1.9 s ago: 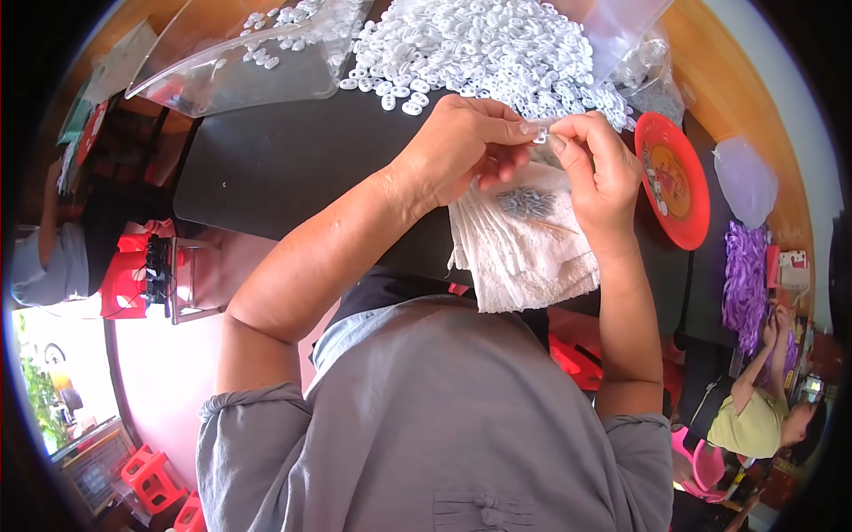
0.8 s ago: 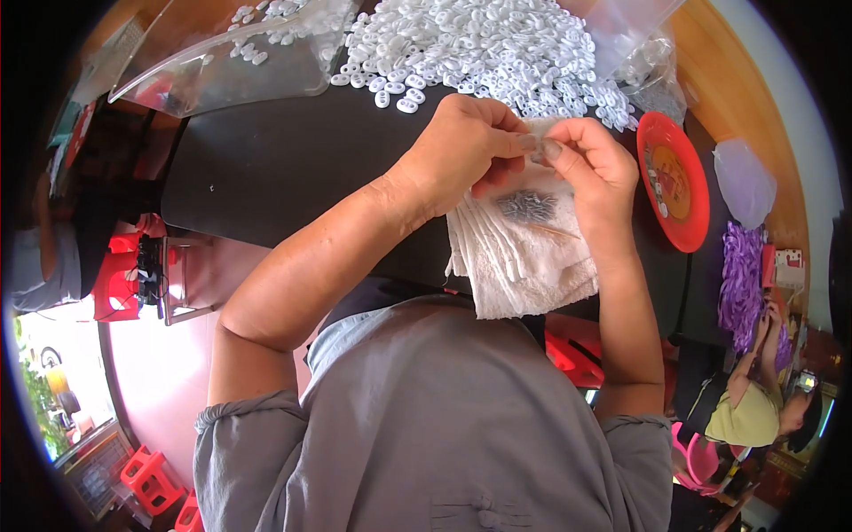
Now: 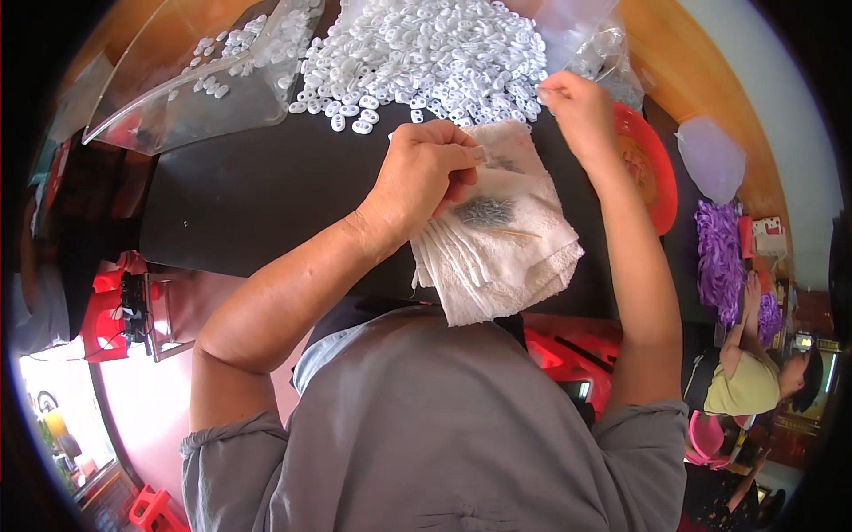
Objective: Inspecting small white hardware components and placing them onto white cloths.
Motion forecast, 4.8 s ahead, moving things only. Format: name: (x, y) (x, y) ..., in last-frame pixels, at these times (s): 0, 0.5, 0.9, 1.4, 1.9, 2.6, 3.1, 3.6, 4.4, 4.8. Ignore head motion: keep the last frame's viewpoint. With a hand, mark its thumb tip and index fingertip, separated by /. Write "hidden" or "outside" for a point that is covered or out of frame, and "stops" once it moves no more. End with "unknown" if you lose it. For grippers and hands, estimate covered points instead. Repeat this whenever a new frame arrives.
white oval cord-lock shell: hidden hidden hidden (520, 121) (517, 131) (509, 127) (507, 126) (508, 123) (516, 135) (522, 138)
right hand: (542, 89)/(543, 89) (525, 91)/(527, 84) (527, 96)/(529, 87) (532, 121)/(531, 114) (530, 131)/(523, 122) (516, 131)/(513, 118) (519, 123)/(517, 114) (517, 125)/(513, 118) (520, 138)/(523, 136) (524, 135)/(519, 134)

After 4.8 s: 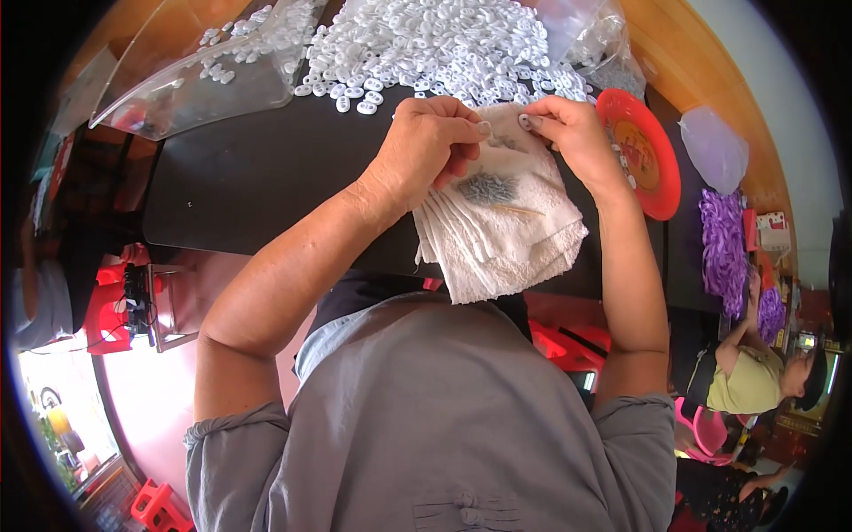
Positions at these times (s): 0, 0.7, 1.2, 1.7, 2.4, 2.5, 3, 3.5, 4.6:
small white plastic insert: (485, 128) (483, 127) (471, 81) (454, 25) (478, 60) (480, 62) (503, 83) stops
white oval cord-lock shell: (524, 121) (522, 116) hidden hidden (457, 111) (504, 88) (530, 82) (527, 84) (517, 83)
left hand: (483, 127)/(481, 137) (481, 125)/(479, 134) (434, 72)/(453, 81) (440, 23)/(455, 27) (474, 66)/(480, 68) (473, 55)/(474, 63) (502, 85)/(501, 92) (504, 91)/(501, 96) (507, 89)/(504, 95)
right hand: (526, 118)/(521, 117) (527, 122)/(524, 112) (438, 143)/(432, 135) (444, 101)/(435, 77) (471, 117)/(465, 106) (511, 93)/(503, 83) (540, 84)/(531, 74) (537, 86)/(531, 76) (534, 85)/(520, 78)

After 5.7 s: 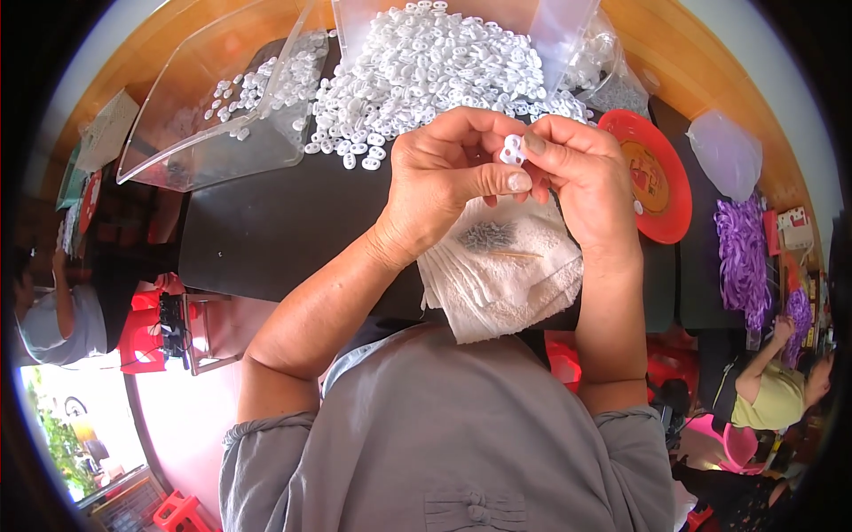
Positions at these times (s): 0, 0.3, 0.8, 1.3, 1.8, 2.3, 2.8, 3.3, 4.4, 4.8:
white oval cord-lock shell: (513, 148) (507, 156) (489, 161) (175, 50) hidden hidden hidden hidden hidden hidden
small white plastic insert: hidden hidden hidden hidden hidden hidden (403, 168) hidden hidden (424, 137)
left hand: (524, 170)/(517, 134) (520, 175)/(504, 148) (511, 170)/(489, 156) (169, 49)/(163, 42) (479, 183)/(474, 177) (479, 141)/(477, 147) (411, 144)/(409, 141) (396, 175)/(404, 158) (391, 172)/(387, 160) (418, 143)/(411, 136)
right hand: (532, 132)/(517, 150) (522, 140)/(515, 167) (515, 153)/(503, 176) (537, 113)/(518, 129) (542, 126)/(526, 138) (498, 142)/(485, 129) (502, 156)/(495, 145) (494, 169)/(483, 165) (497, 165)/(486, 160) (499, 163)/(493, 155)

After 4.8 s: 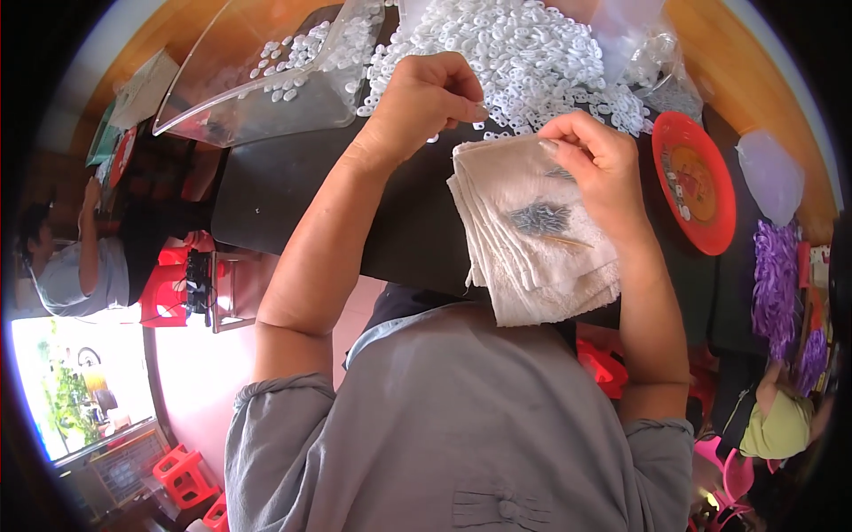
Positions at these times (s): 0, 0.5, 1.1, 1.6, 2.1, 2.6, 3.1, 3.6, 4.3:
small white plastic insert: (483, 112) (549, 123) (556, 124) (551, 124) (550, 122) (542, 124) (543, 121) (540, 127) (535, 121)
left hand: (476, 117)/(469, 108) (538, 125)/(544, 113) (547, 125)/(545, 127) (541, 120)/(542, 129) (540, 119)/(542, 124) (539, 124)/(537, 128) (538, 119)/(533, 123) (540, 130)/(537, 133) (534, 120)/(529, 124)
right hand: (558, 147)/(552, 138) (563, 129)/(563, 119) (571, 125)/(569, 117) (570, 128)/(565, 118) (569, 126)/(564, 116) (554, 129)/(554, 126) (559, 126)/(556, 120) (557, 132)/(556, 129) (560, 117)/(557, 110)

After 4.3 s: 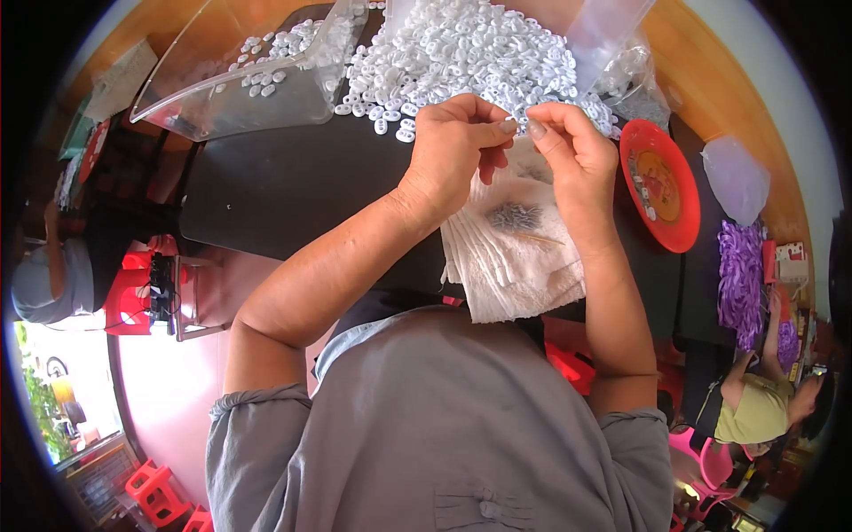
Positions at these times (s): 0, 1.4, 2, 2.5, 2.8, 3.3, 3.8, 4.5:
small white plastic insert: (513, 124) hidden hidden (532, 135) (525, 137) (514, 146) (505, 144) (509, 141)
left hand: (511, 123)/(506, 127) (343, 312)/(353, 316) (341, 322)/(342, 329) (524, 124)/(518, 133) (521, 135)/(515, 142) (511, 149)/(505, 156) stops
right hand: (537, 120)/(534, 114) (560, 123)/(547, 124) (555, 131)/(546, 126) (548, 134)/(541, 131) (539, 138)/(536, 135) (535, 153)/(531, 147) (533, 136)/(531, 135) (543, 104)/(542, 94)

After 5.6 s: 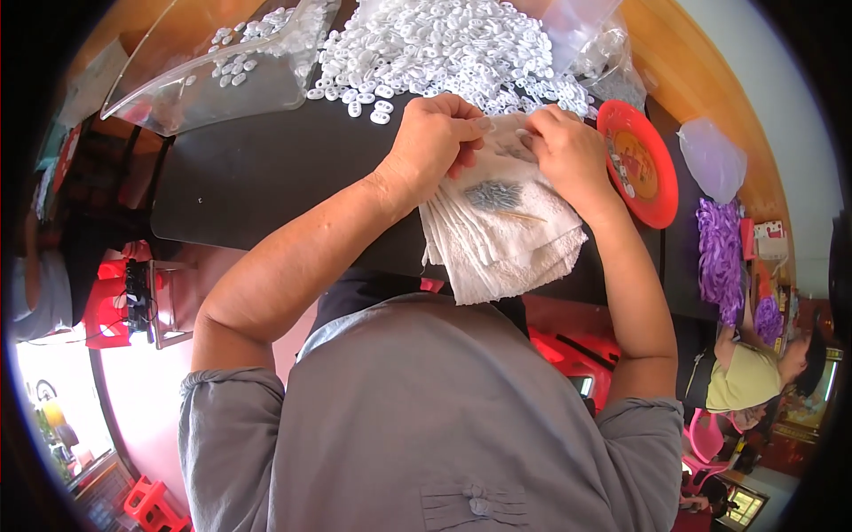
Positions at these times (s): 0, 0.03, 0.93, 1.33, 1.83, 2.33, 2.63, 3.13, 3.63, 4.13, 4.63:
small white plastic insert: (489, 124) (490, 124) (494, 114) (494, 117) (496, 118) (506, 114) (507, 127) (508, 140) hidden hidden hidden
white oval cord-lock shell: hidden hidden (517, 106) (514, 108) (512, 110) (514, 108) (512, 120) (511, 132) (507, 138) (504, 140) (511, 115)
left hand: (487, 121)/(483, 128) (487, 122)/(483, 128) (490, 112)/(487, 119) (487, 116)/(484, 125) (486, 120)/(484, 127) (503, 118)/(498, 117) (518, 140)/(515, 114) (524, 156)/(517, 124) (524, 166)/(515, 137) (521, 159)/(507, 137) (499, 118)/(498, 120)
right hand: (526, 134)/(537, 129) (526, 133)/(536, 129) (524, 107)/(512, 111) (523, 110)/(509, 113) (523, 113)/(511, 115) (527, 112)/(513, 117) (531, 116)/(516, 124) (527, 125)/(509, 135) (528, 135)/(510, 145) (525, 137)/(507, 149) (523, 116)/(516, 126)

